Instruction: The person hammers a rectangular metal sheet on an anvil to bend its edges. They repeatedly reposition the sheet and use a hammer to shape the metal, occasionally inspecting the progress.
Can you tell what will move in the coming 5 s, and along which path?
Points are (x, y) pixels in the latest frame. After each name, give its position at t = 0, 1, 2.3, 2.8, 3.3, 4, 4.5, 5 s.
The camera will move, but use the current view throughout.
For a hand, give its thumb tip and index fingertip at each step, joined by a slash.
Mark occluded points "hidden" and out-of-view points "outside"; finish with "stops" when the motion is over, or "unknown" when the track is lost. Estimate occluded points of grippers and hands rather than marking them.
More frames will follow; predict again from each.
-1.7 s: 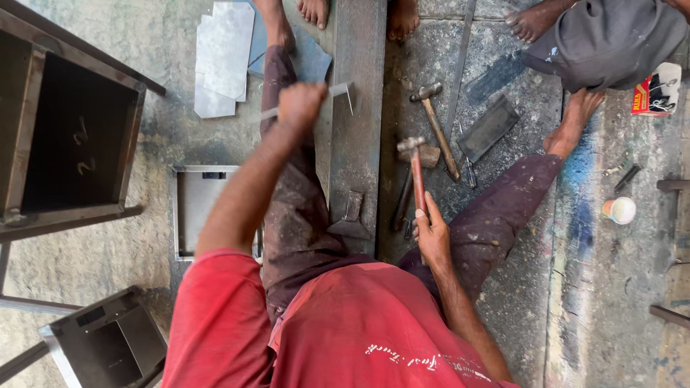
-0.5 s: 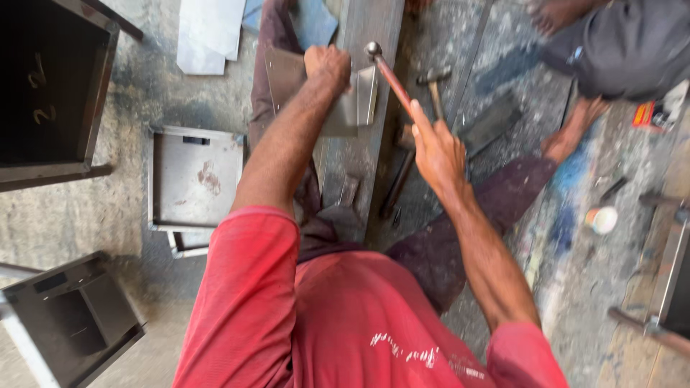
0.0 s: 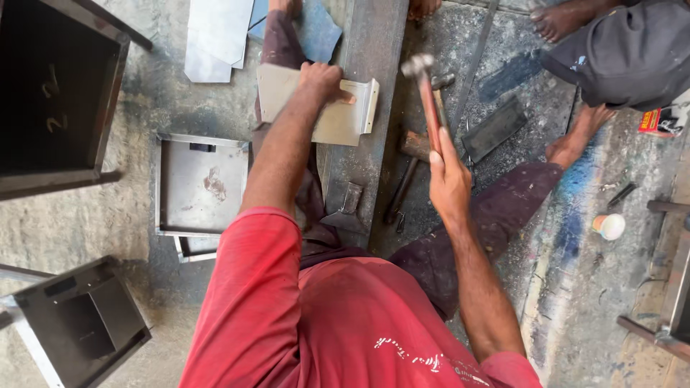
notched silver metal sheet with bent edges: (320, 106) (329, 101) (326, 110) (327, 109) (326, 103) (323, 111) (320, 114) (348, 80)
ball-peen hammer with reddish handle: (429, 111) (420, 135) (429, 154) (418, 151) (398, 142) (422, 166) (412, 195) (436, 195)
left hand: (356, 103)/(340, 81) (359, 94)/(348, 82) (363, 102)/(344, 82) (363, 101)/(345, 81) (362, 101)/(346, 81) (360, 103)/(340, 84) (341, 106)/(336, 86) (351, 117)/(381, 107)
right hand: (435, 153)/(444, 135) (430, 175)/(437, 151) (431, 189)/(440, 167) (427, 188)/(434, 166) (416, 182)/(417, 159) (424, 198)/(432, 178) (418, 224)/(423, 204) (431, 222)/(436, 205)

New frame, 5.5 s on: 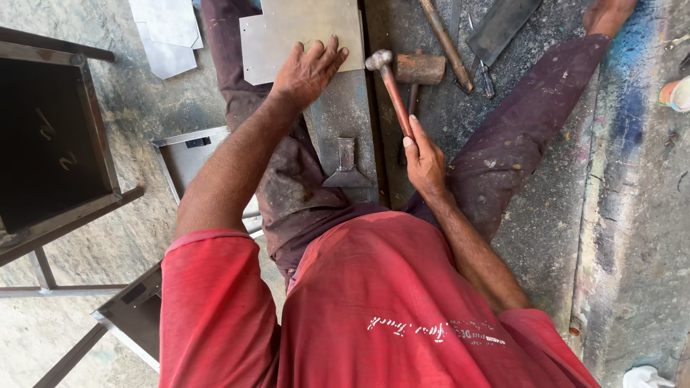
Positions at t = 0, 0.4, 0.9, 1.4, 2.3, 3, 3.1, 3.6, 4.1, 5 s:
notched silver metal sheet with bent edges: (304, 32) (303, 34) (308, 32) (308, 33) (327, 22) (358, 162) (355, 174) (356, 190) (344, 172) (371, 127)
ball-peen hammer with reddish handle: (399, 108) (391, 102) (390, 113) (389, 116) (426, 139) (426, 185) stops
left hand: (304, 74)/(345, 49) (304, 74)/(344, 47) (310, 74)/(343, 48) (315, 73)/(341, 48) (290, 21)/outside (336, 137)/(327, 104) (336, 143)/(329, 111) (321, 157)/(322, 136) (319, 154)/(318, 136) (291, 130)/(289, 110)
right hand: (407, 140)/(413, 118) (399, 138)/(404, 116) (401, 138)/(400, 118) (396, 138)/(397, 117) (410, 134)/(423, 119) (435, 152)/(431, 138) (439, 156)/(434, 141) (458, 156)/(436, 143) (443, 158)/(431, 137) (420, 101)/(410, 97)

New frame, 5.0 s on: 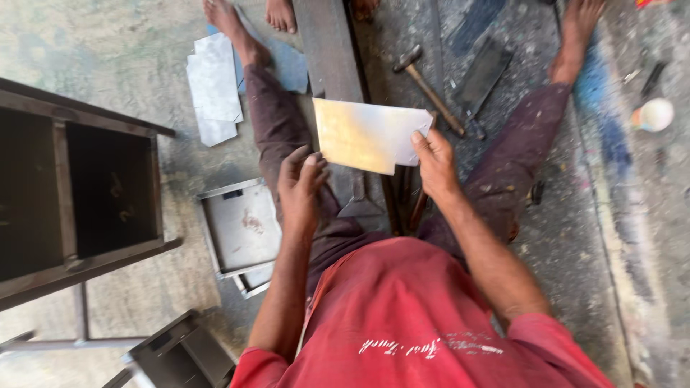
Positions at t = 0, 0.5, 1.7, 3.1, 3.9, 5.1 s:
notched silver metal sheet with bent edges: (369, 136) (336, 118) (343, 118) (343, 118) (343, 118) (335, 112)
left hand: (310, 160)/(308, 149) (296, 117)/(301, 113) (192, 24)/outside outside (372, 129)/(445, 65) (362, 132)/(353, 110)
right hand: (415, 135)/(407, 133) (370, 97)/(361, 96) (499, 174)/(516, 163) (483, 186)/(506, 165) (491, 168)/(504, 162) (499, 167)/(514, 160)

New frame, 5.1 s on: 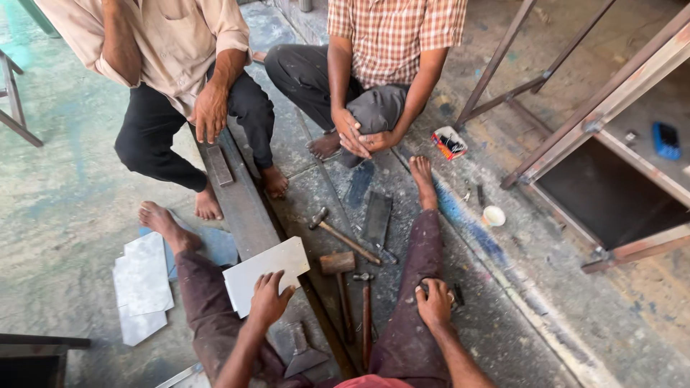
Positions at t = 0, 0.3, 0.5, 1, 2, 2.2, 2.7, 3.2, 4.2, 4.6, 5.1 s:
wooden mallet: (341, 278) (341, 278) (341, 278) (341, 278) (341, 278) (344, 275) (340, 276) (331, 265) stops
left hand: (294, 285)/(282, 268) (289, 295)/(274, 275) (294, 296)/(280, 278) (295, 283)/(284, 263) (296, 293)/(284, 275) (297, 291)/(283, 273) (295, 286)/(278, 242) stops
right hand: (415, 282)/(422, 272) (414, 283)/(422, 272) (413, 291)/(420, 273) (405, 309)/(408, 295) (331, 306)/(337, 302) (349, 301)/(351, 300) (335, 273)/(335, 268) (295, 268)/(292, 265) (289, 269)/(289, 266) stops

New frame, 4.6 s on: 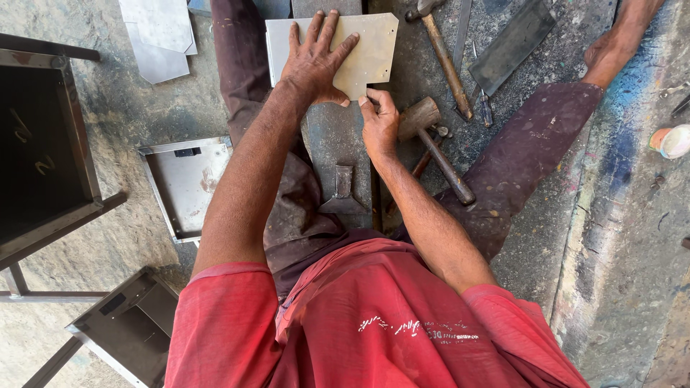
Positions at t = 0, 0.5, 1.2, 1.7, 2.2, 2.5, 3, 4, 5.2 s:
wooden mallet: (427, 138) (427, 138) (427, 138) (427, 138) (439, 127) (446, 70) (515, 52) (422, 98) (411, 69)
left hand: (343, 113)/(360, 32) (344, 113)/(359, 32) (350, 97)/(356, 21) stops
right hand: (359, 88)/(360, 82) (359, 89)/(360, 83) (359, 88)/(360, 84) (381, 113)/(390, 101) (432, 159)/(436, 153) (431, 127)/(454, 96) (459, 122)/(490, 90) (414, 144)/(428, 119) (409, 112)/(423, 89)

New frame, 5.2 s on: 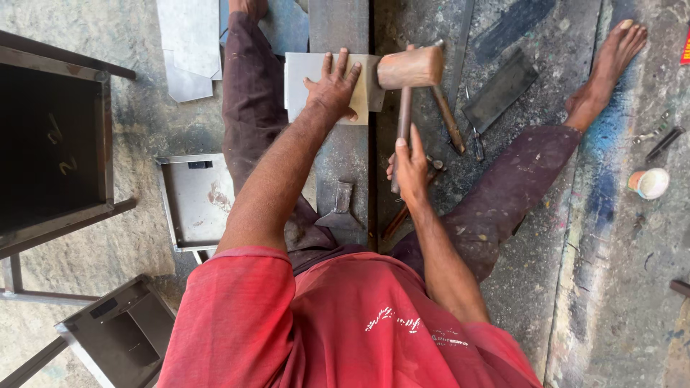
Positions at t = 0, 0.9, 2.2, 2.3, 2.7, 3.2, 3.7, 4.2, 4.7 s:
wooden mallet: (406, 97) (592, 114) (430, 93) (404, 95) (416, 81) (414, 86) (389, 113) (387, 120) (387, 94)
right hand: (406, 139)/(419, 121) (514, 141)/(503, 139) (425, 116)/(420, 117) (416, 130)/(419, 115) (414, 138)/(437, 109) (409, 150)/(428, 123) (401, 166)/(416, 140) (401, 166)/(418, 141) (397, 142)/(412, 115)

